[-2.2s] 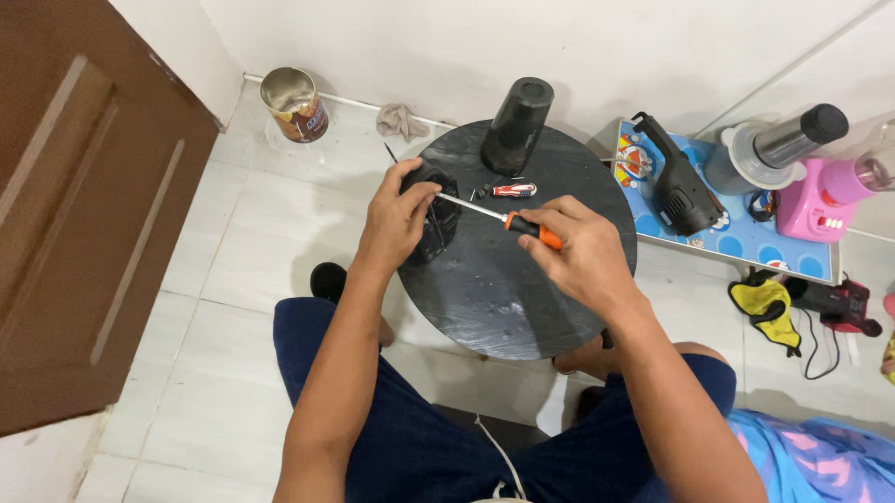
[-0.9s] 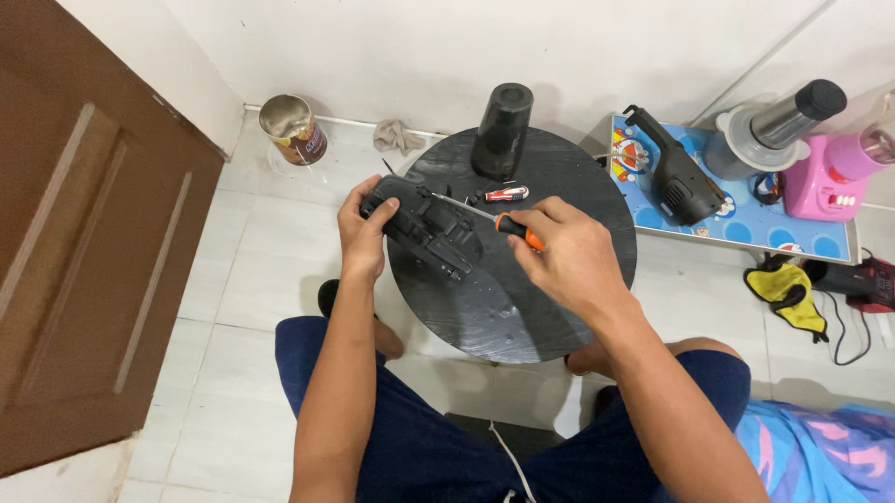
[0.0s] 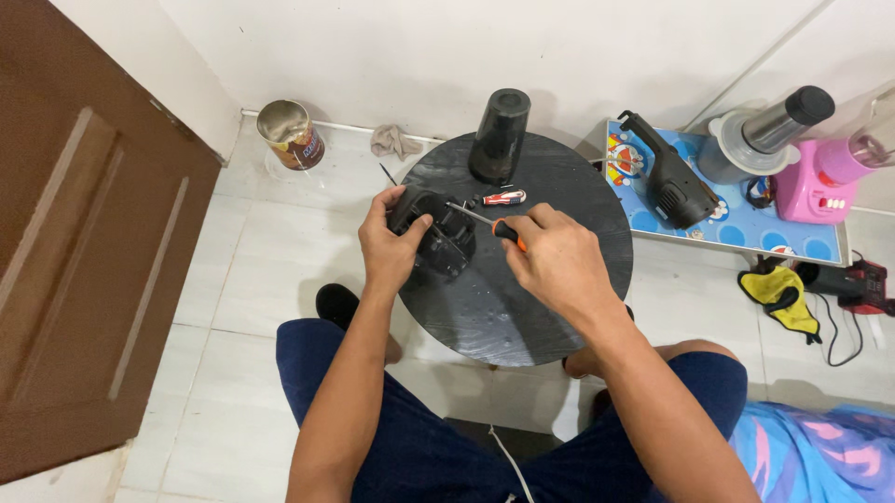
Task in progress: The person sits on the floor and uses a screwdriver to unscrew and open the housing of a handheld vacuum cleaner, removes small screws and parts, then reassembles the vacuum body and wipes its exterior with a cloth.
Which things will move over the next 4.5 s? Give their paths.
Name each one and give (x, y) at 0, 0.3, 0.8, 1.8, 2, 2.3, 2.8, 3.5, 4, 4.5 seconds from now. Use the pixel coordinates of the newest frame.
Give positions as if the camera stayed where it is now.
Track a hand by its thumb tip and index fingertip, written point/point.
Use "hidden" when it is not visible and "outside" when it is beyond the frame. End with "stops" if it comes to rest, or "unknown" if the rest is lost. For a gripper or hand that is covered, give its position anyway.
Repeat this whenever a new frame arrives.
black vacuum floor nozzle: (434, 231) (425, 203) (425, 198) (423, 196) (423, 198) (429, 198) (427, 197) (430, 198) (436, 199) (427, 199)
orange and black screwdriver: (503, 228) (508, 234) (514, 232) (508, 234) (506, 241) (512, 241) (508, 238) (510, 240) (513, 245) (527, 255)
right hand: (506, 244)/(508, 228) (500, 260)/(524, 224) (527, 253)/(532, 237) (531, 239)/(524, 251) (509, 267)/(526, 238) (509, 268)/(528, 231) (527, 249)/(524, 251) (529, 246)/(522, 237) (519, 267)/(528, 244) (534, 274)/(540, 258)

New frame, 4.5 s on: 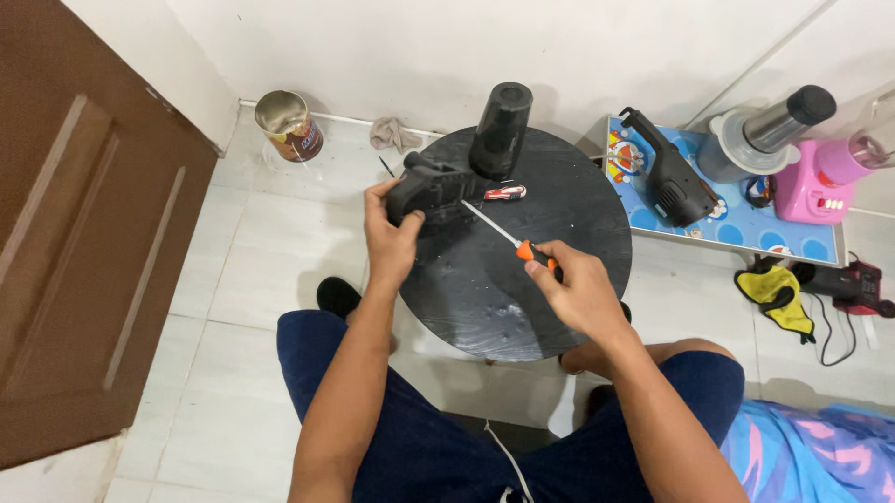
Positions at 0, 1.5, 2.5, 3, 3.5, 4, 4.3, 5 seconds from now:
black vacuum floor nozzle: (427, 193) (493, 260) (505, 273) (499, 267) (484, 263) (481, 242) (486, 237) (480, 248)
left hand: (418, 212)/(398, 180) (430, 228)/(448, 212) (429, 243)/(463, 223) (442, 242)/(458, 218) (448, 270)/(455, 228) (474, 268)/(466, 237) (485, 276)/(464, 234) (483, 288)/(447, 221)
right hand: (532, 269)/(538, 254) (541, 219)/(506, 216) (546, 237)/(518, 212) (535, 226)/(507, 208) (513, 261)/(514, 196) (523, 274)/(544, 258) (515, 274)/(525, 240) (465, 283)/(478, 226)

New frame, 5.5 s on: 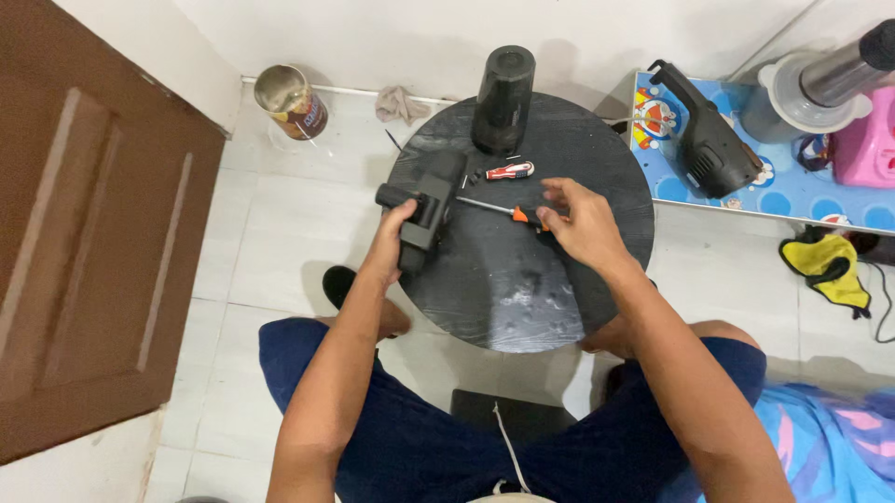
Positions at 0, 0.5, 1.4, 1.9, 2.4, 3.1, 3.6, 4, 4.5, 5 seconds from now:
black vacuum floor nozzle: (429, 207) (400, 190) (432, 227) (447, 229) (480, 261) (489, 255) stops
orange and black screwdriver: (522, 215) (490, 209) stops
small red and white screwdriver: (509, 172) (506, 174) (533, 195) stops
small metal axle pin: (513, 158) (513, 158) (513, 158) (513, 158) (513, 157) (482, 235) (481, 244) (488, 242) (477, 241) (474, 238)
small black wheel: (480, 173) (480, 173) (479, 168) hidden hidden hidden (500, 233) (498, 232) (492, 232) (491, 227)
left hand: (411, 199)/(433, 205) (369, 180)/(398, 183) (397, 213)/(423, 212) (412, 215)/(435, 213) (463, 245)/(466, 241) (478, 233)/(481, 215) (478, 228)/(480, 228) (484, 225)/(487, 224) (478, 226)/(480, 226) (476, 225)/(477, 227)
right hand: (541, 211)/(545, 182) (526, 190)/(520, 171) (491, 180)/(479, 165) (548, 162)/(550, 154) (525, 164)/(528, 158) (509, 227)/(509, 221) (513, 225)/(497, 208) (507, 227)/(506, 216) (505, 226)/(504, 216) (502, 224)/(499, 211)

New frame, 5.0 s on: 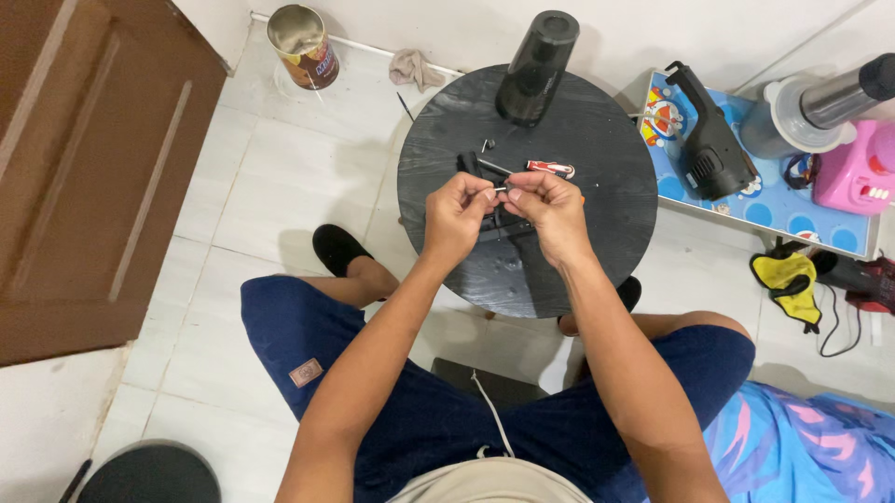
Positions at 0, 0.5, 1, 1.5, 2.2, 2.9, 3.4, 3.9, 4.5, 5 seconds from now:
black vacuum floor nozzle: (499, 221) (499, 221) (499, 221) (473, 225) (471, 225) (469, 222) (469, 217) stops
small metal axle pin: (499, 190) (488, 193) (474, 186) (463, 197) stops
small black wheel: (509, 189) (491, 190) (472, 184) (452, 196) stops
left hand: (489, 190)/(490, 192) (481, 193)/(482, 193) (464, 189)/(470, 183) (455, 209)/(461, 193) (467, 211)/(466, 199) (463, 209)/(460, 198) (460, 206)/(456, 197) (461, 207)/(458, 190) (461, 212)/(457, 188) (432, 179)/(433, 156)
right hand: (514, 193)/(512, 180) (498, 191)/(497, 182) (487, 186)/(483, 185) (482, 199)/(485, 196) (479, 200)/(481, 198) (473, 202)/(474, 198) (477, 198)/(478, 182) (474, 199)/(478, 187) (474, 197)/(477, 188) (470, 159)/(467, 152)

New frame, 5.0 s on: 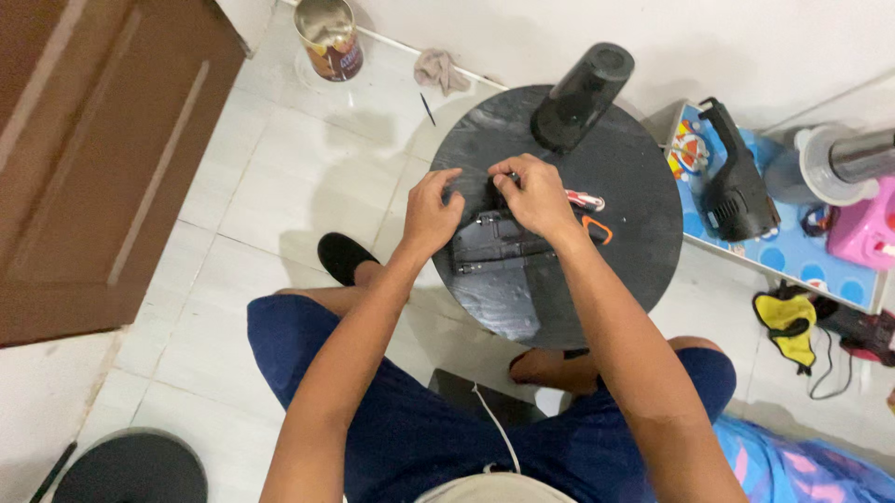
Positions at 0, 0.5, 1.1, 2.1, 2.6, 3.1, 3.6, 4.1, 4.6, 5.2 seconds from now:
thin dark blue pry tool: (427, 109) (427, 109) (431, 116) (434, 38) (524, 228) (507, 226) (513, 229) (508, 218) (505, 206) (496, 211)
left hand: (455, 193)/(458, 170) (412, 94)/(414, 84) (408, 96)/(414, 84) (423, 61)/(418, 48) (480, 218)/(474, 188) (472, 217)/(477, 204) stops
right hand: (498, 179)/(494, 171) (441, 100)/(436, 91) (438, 115)/(444, 115) (439, 60)/(434, 47) (544, 242)/(535, 231) (524, 238)/(516, 227) (532, 241)/(523, 231) (501, 228)/(505, 217) (489, 225)/(501, 219) (485, 224)/(501, 221)

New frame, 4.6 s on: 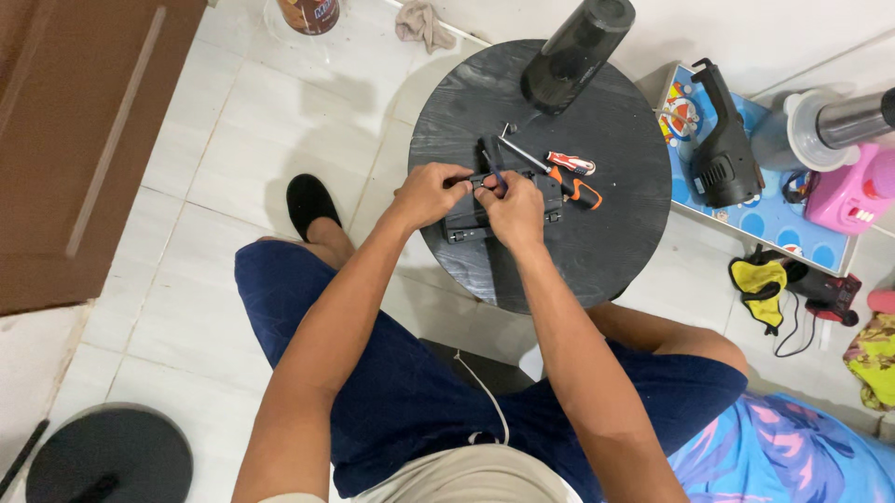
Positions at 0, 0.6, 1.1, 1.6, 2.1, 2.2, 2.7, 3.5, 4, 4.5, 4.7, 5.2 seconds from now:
black vacuum floor nozzle: (478, 207) (474, 207) (473, 208) (472, 209) (507, 190) (507, 187) (507, 186) (516, 185) (490, 204) stops
thin dark blue pry tool: (494, 170) (485, 176) (477, 186) (480, 189) (479, 191) (482, 192) (485, 193) (481, 187) (500, 176) (498, 177) (506, 186) (499, 183)
right hand: (477, 191)/(490, 185) (474, 190)/(489, 186) (474, 190)/(484, 186) (476, 191)/(486, 178) (478, 196)/(489, 181) (477, 191)/(490, 181) (483, 195)/(494, 182) (480, 190)/(488, 183) (491, 182)/(494, 181) (497, 191)/(503, 178) (518, 194)/(511, 185) (505, 193)/(501, 185)

